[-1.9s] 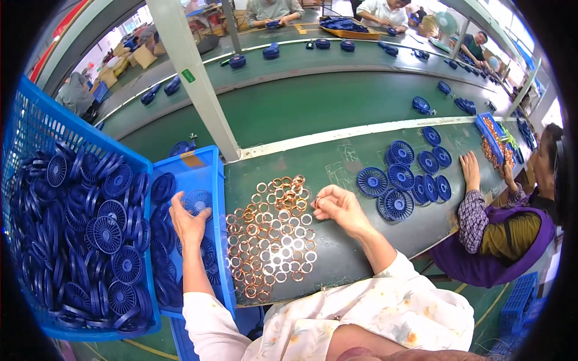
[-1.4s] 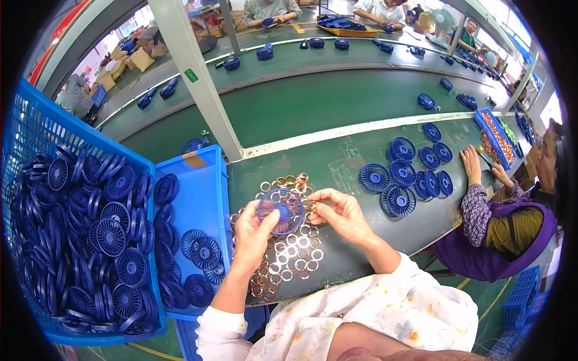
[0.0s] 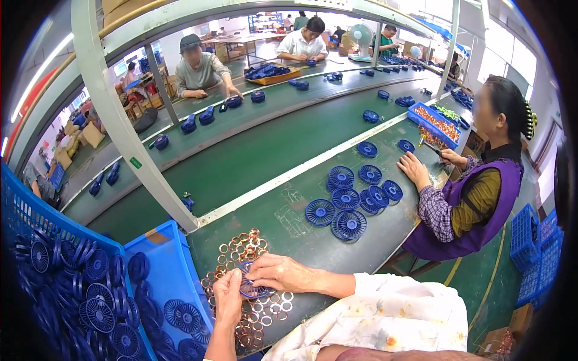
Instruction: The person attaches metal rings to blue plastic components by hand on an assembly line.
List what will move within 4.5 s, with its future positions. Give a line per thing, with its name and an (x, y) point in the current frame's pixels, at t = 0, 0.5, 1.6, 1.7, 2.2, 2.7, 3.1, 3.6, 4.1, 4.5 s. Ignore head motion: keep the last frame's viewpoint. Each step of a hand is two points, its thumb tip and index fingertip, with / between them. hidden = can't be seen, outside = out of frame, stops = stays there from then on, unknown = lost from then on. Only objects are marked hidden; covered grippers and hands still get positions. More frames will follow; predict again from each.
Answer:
blue plastic fan grille: (254, 279) (263, 284) (347, 199) stops
blue plastic fan grille: hidden hidden (189, 318) (192, 317) (183, 292) (169, 278) (232, 266) (237, 267) stops
copper metal ring: hidden hidden (266, 242) (270, 240) (280, 240) (271, 250) (259, 255) (255, 263) (267, 255) (257, 264)
left hand: (237, 271)/(247, 273) (263, 283)/(261, 276) (201, 324)/(175, 298) (203, 325)/(177, 295) (192, 298)/(174, 280) (172, 281)/(167, 277) (225, 268)/(228, 259) (228, 266)/(237, 261) stops
right hand: (257, 287)/(250, 278) (266, 286)/(258, 272) (272, 246)/(271, 243) (273, 244)/(274, 241) (281, 237)/(279, 236) (274, 251)/(268, 246) (266, 254)/(258, 246) (259, 266)/(250, 257) (275, 246)/(260, 245) (266, 260)/(257, 255)

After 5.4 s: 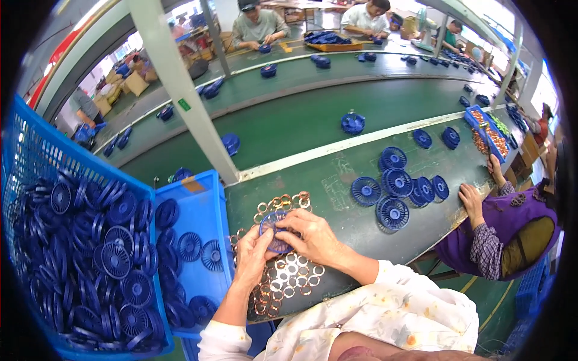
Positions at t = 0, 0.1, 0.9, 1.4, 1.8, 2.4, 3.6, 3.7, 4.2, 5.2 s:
blue plastic fan grille: (279, 232) (279, 232) (294, 244) (403, 176) (395, 186) stops
blue plastic fan grille: (214, 255) (214, 255) (214, 255) (214, 255) (214, 255) (206, 253) (275, 229) (274, 229) (279, 240) (295, 252)
copper metal ring: hidden hidden hidden hidden (307, 194) (311, 196) (274, 227) (273, 227) hidden hidden
left hand: (269, 230)/(277, 226) (269, 230)/(277, 226) (288, 244)/(287, 236) (208, 230)/(195, 219) (222, 262)/(204, 235) (217, 266)/(211, 239) (261, 225)/(275, 221) (261, 225)/(274, 222) (268, 231)/(281, 232) (298, 257)/(299, 243)
right hand: (282, 236)/(280, 225) (282, 236)/(280, 226) (290, 244)/(281, 233) (400, 179)/(404, 169) (309, 199)/(310, 191) (314, 198)/(315, 199) (281, 239)/(276, 225) (279, 238)/(275, 225) (286, 248)/(281, 238) (301, 258)/(290, 243)

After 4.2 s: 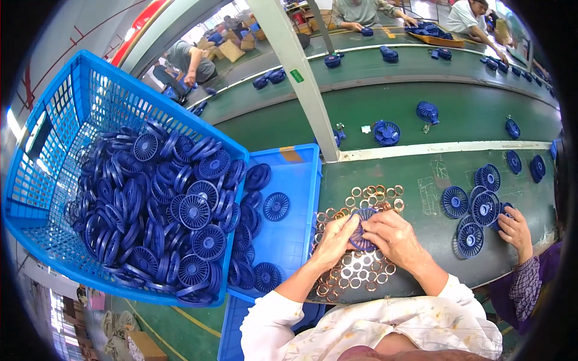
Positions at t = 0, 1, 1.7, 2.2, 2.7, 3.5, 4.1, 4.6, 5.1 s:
blue plastic fan grille: (365, 229) (375, 246) (414, 222) (465, 241) stops
blue plastic fan grille: (276, 206) (276, 206) (276, 206) (275, 203) (314, 194) (361, 216) (366, 225) (373, 235) (375, 241)
copper metal ring: hidden hidden hidden (395, 189) (402, 194) (364, 216) hidden hidden hidden
left hand: (356, 218)/(366, 221) (377, 251)/(381, 236) (362, 231)/(358, 205) (286, 206)/(276, 199) (300, 195)/(303, 194) (351, 217)/(355, 209) (359, 223)/(366, 216) (373, 234)/(375, 226) (375, 245)/(376, 234)
right hand: (368, 238)/(367, 227) (378, 252)/(373, 234) (416, 228)/(415, 219) (421, 211)/(417, 200) (405, 196)/(404, 195) (366, 225)/(366, 210) (370, 230)/(369, 220) (376, 235)/(374, 217) (377, 239)/(370, 231)

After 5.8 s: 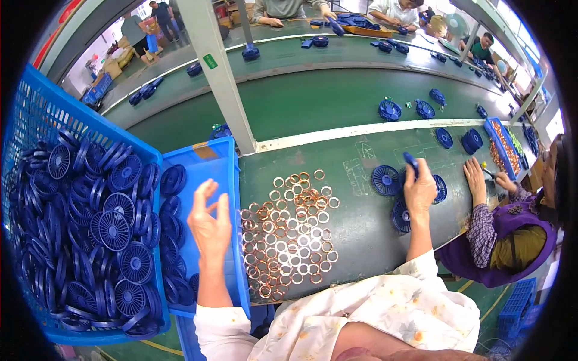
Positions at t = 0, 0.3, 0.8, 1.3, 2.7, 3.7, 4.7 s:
blue plastic fan grille: hidden hidden (210, 214) (216, 199) (300, 198) (315, 216) (399, 170)
left hand: (225, 199)/(212, 181) (194, 218)/(168, 204) (225, 221)/(221, 199) (223, 203)/(211, 195) (291, 197)/(295, 191) (313, 208)/(315, 208) (244, 208)/(215, 182)
right hand: (408, 167)/(412, 164) (403, 170)/(406, 155) (325, 184)/(326, 180) (330, 179)/(329, 181) (300, 201)/(299, 192) (317, 220)/(314, 207) (399, 175)/(400, 166)

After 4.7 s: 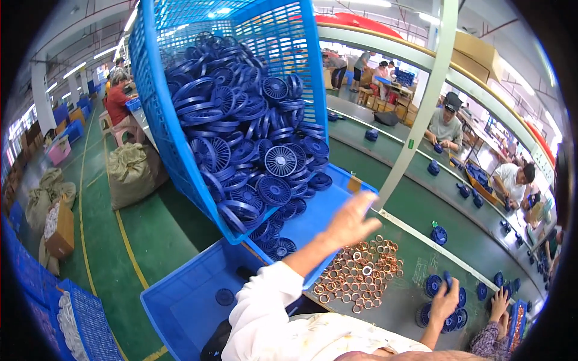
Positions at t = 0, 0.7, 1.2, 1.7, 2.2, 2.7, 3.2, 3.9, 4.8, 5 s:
bunch of blue fan grilles: (274, 179) (299, 195) (304, 209) (292, 203) (306, 207) (304, 211) (310, 217) (313, 219) (326, 215) (326, 215)
left hand: (376, 225)/(375, 200) (325, 198)/(320, 171) (262, 199)/(229, 183) (263, 190)/(214, 176) (274, 196)/(257, 174) (272, 193)/(254, 184) (307, 217)/(306, 190) (309, 220)/(296, 195) (346, 210)/(346, 203) (333, 237)/(348, 219)
right hand: (446, 285)/(450, 281) (422, 283)/(429, 273) (298, 243)/(307, 206) (238, 166)/(249, 124) (263, 185)/(266, 172) (297, 191)/(300, 192) (312, 197)/(307, 197) (338, 231)/(346, 214) (404, 293)/(413, 281) (405, 295)/(414, 284)

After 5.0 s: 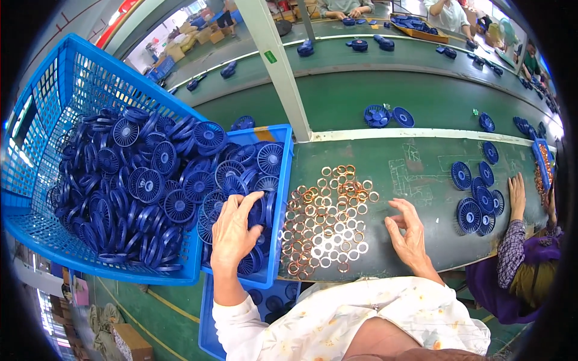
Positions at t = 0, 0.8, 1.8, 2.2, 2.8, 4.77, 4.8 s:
blue plastic fan grille: (252, 212) (333, 190) (338, 199) (338, 199) (339, 199) (429, 188) (428, 190)
copper metal ring: hidden (371, 201) (341, 199) (341, 200) hidden hidden hidden
left hand: (258, 222)/(258, 195) (322, 193)/(323, 188) (325, 200)/(333, 198) (328, 202)/(335, 197) (331, 202)/(336, 195) (313, 194)/(308, 172) (312, 192)/(307, 172)
right hand: (389, 221)/(392, 202) (373, 207)/(375, 202) (344, 211)/(343, 193) (344, 210)/(344, 196) (344, 207)/(348, 196) (403, 202)/(407, 187) (394, 207)/(398, 190)

